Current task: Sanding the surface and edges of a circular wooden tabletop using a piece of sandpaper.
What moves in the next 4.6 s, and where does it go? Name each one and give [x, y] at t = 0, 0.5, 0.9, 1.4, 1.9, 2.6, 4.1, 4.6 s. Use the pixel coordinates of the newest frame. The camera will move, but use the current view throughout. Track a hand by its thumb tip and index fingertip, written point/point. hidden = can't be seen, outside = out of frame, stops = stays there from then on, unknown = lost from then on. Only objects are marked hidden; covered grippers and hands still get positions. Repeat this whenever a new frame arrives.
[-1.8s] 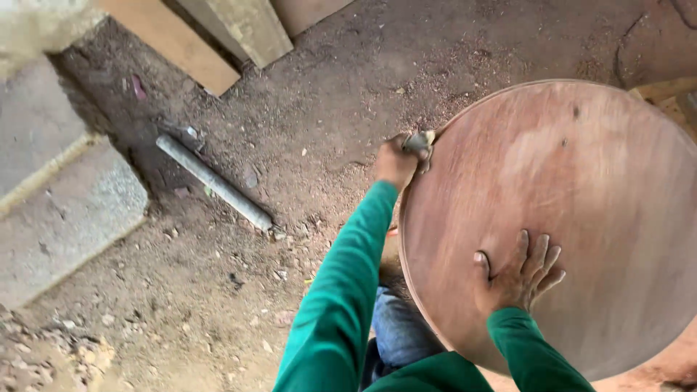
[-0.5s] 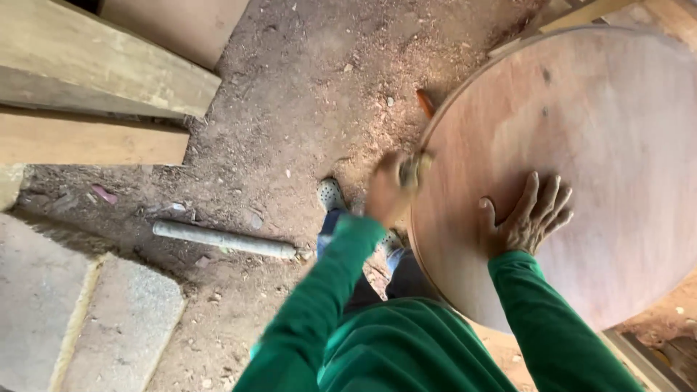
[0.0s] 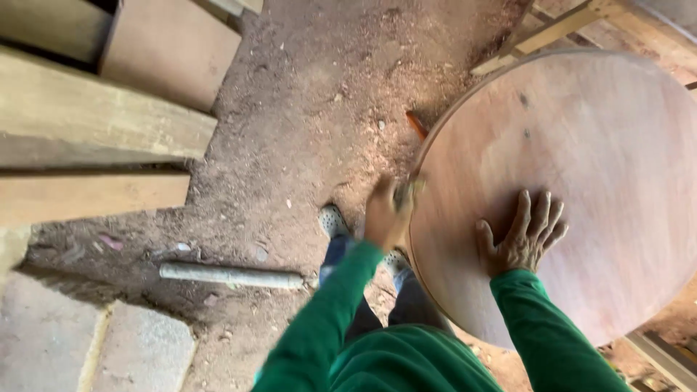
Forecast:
folded piece of sandpaper: [405, 194] [403, 192] [423, 144] [406, 167] [397, 182] [417, 126] [463, 97] [468, 95]
left hand: [411, 191]/[407, 189] [408, 186]/[405, 187] [423, 148]/[421, 148] [411, 164]/[412, 163] [413, 174]/[410, 174] [426, 138]/[422, 135] [455, 104]/[458, 97] [460, 104]/[461, 96]
right hand: [476, 225]/[524, 190] [477, 226]/[524, 191] [475, 229]/[521, 194] [474, 225]/[521, 190] [473, 224]/[520, 190] [477, 221]/[521, 192] [488, 152]/[546, 152] [491, 149]/[546, 152]

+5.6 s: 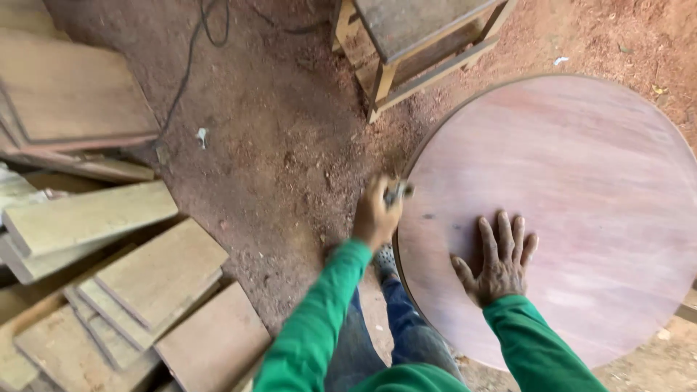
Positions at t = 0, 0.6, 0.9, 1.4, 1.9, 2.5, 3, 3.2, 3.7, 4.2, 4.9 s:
folded piece of sandpaper: [396, 194] [376, 210] [373, 194] [390, 188] [413, 147] [456, 103] [482, 94] [460, 104] [509, 90] [562, 88] [576, 82]
left hand: [397, 195]/[395, 192] [387, 214]/[383, 211] [378, 194]/[384, 193] [392, 190]/[389, 183] [416, 152]/[410, 146] [445, 112]/[445, 103] [478, 94]/[479, 90] [461, 105]/[459, 100] [505, 91]/[508, 86] [547, 90]/[552, 81] [580, 83]/[585, 80]
right hand: [451, 259]/[482, 216] [450, 260]/[479, 217] [454, 253]/[481, 213] [454, 253]/[484, 214] [455, 255]/[484, 215] [515, 151]/[573, 162] [514, 154]/[568, 162] [513, 153]/[567, 163] [510, 159]/[564, 166] [498, 166]/[552, 171] [495, 158]/[549, 168]

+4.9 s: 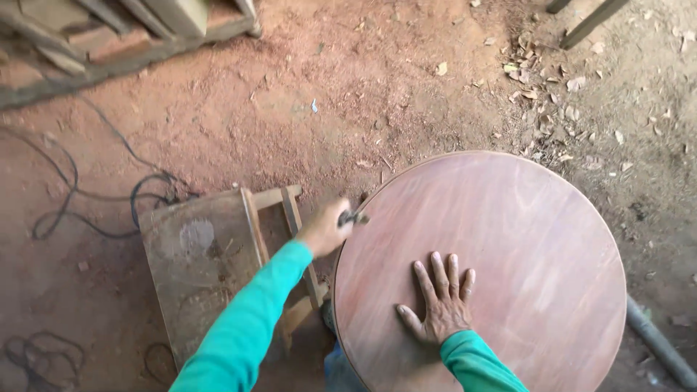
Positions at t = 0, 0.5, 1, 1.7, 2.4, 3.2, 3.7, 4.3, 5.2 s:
folded piece of sandpaper: [351, 219] [370, 197] [397, 167] [454, 152] [362, 209] outside outside outside outside
left hand: [352, 213]/[351, 213] [370, 192]/[367, 192] [400, 173]/[396, 170] [436, 157]/[441, 152] [358, 222]/[355, 218] outside outside outside outside
right hand: [401, 307]/[422, 262] [398, 308]/[419, 263] [396, 309]/[417, 264] [401, 310]/[423, 266] [414, 299]/[426, 252] [405, 293]/[422, 249] [539, 358]/[575, 333] [512, 361]/[507, 357] outside

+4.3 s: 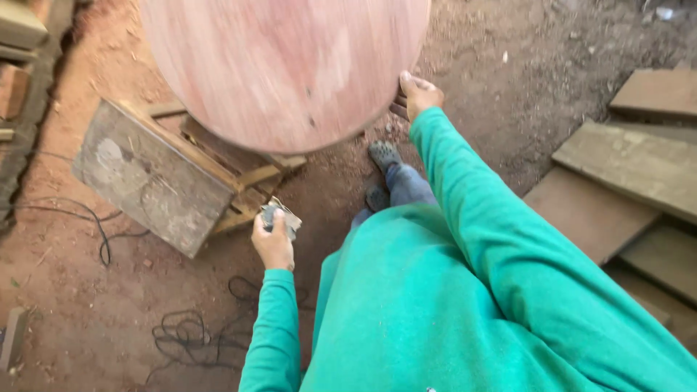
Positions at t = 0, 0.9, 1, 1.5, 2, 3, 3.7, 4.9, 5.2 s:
folded piece of sandpaper: [279, 219] [367, 203] [407, 180] [553, 71] outside outside outside outside outside
left hand: [284, 213]/[280, 214] [371, 192]/[360, 189] [413, 172]/[401, 167] [555, 87]/[538, 84] outside outside outside stops
right hand: [402, 75]/[409, 79] [377, 203]/[380, 198] [412, 173]/[409, 168] [537, 73]/[533, 67] outside outside outside outside outside

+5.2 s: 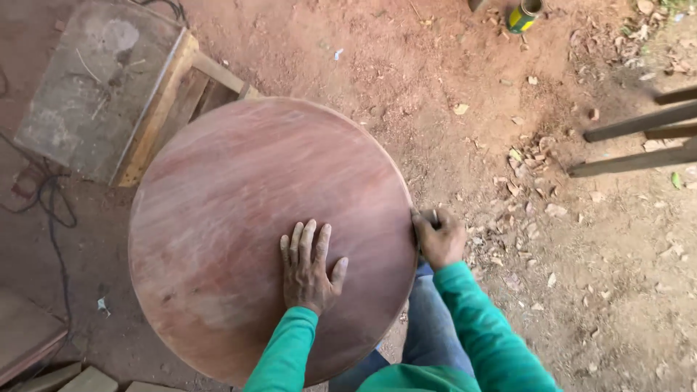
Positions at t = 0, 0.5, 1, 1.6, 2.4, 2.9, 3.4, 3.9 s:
folded piece of sandpaper: [427, 220] [423, 183] [413, 164] [370, 117] [344, 102] [316, 97] [313, 91] [308, 88]
left hand: [346, 252]/[327, 221] [332, 195]/[287, 191] [333, 193]/[287, 189] [331, 194]/[286, 191] [303, 183]/[261, 202] [286, 152]/[246, 179] stops
right hand: [415, 213]/[419, 217] [409, 187]/[412, 183] [398, 164]/[404, 164] [359, 129]/[368, 127] [337, 112]/[343, 108] [307, 107]/[304, 103] [302, 99]/[301, 94] [294, 99]/[294, 96]

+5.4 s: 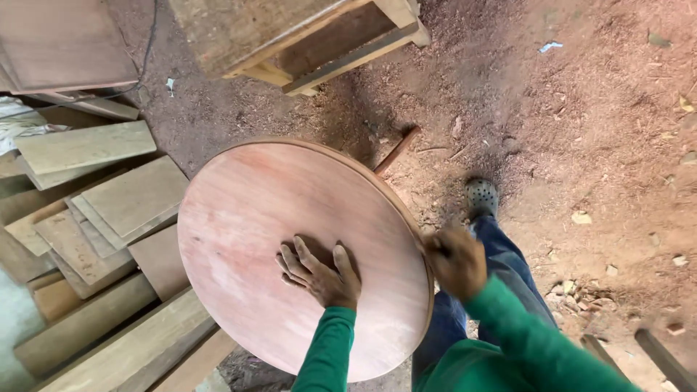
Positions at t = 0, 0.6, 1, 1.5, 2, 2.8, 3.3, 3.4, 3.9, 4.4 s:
folded piece of sandpaper: [436, 247] [435, 243] [386, 185] [385, 188] [400, 196] [442, 244] [395, 156] [359, 141] [382, 161] [338, 142]
left hand: [343, 247]/[298, 236] [341, 246]/[299, 235] [340, 245]/[299, 236] [339, 245]/[298, 235] [341, 246]/[299, 236] [339, 249]/[291, 244] [341, 244]/[293, 238] [339, 243]/[293, 237] [291, 198]/[262, 222] [295, 201]/[261, 225]
right hand: [421, 239]/[423, 241] [432, 247]/[431, 230] [382, 194]/[389, 192] [379, 196]/[386, 192] [396, 195]/[401, 191] [431, 247]/[439, 240] [384, 166]/[389, 148] [352, 150]/[352, 122] [373, 168]/[375, 158] [319, 148]/[338, 142]

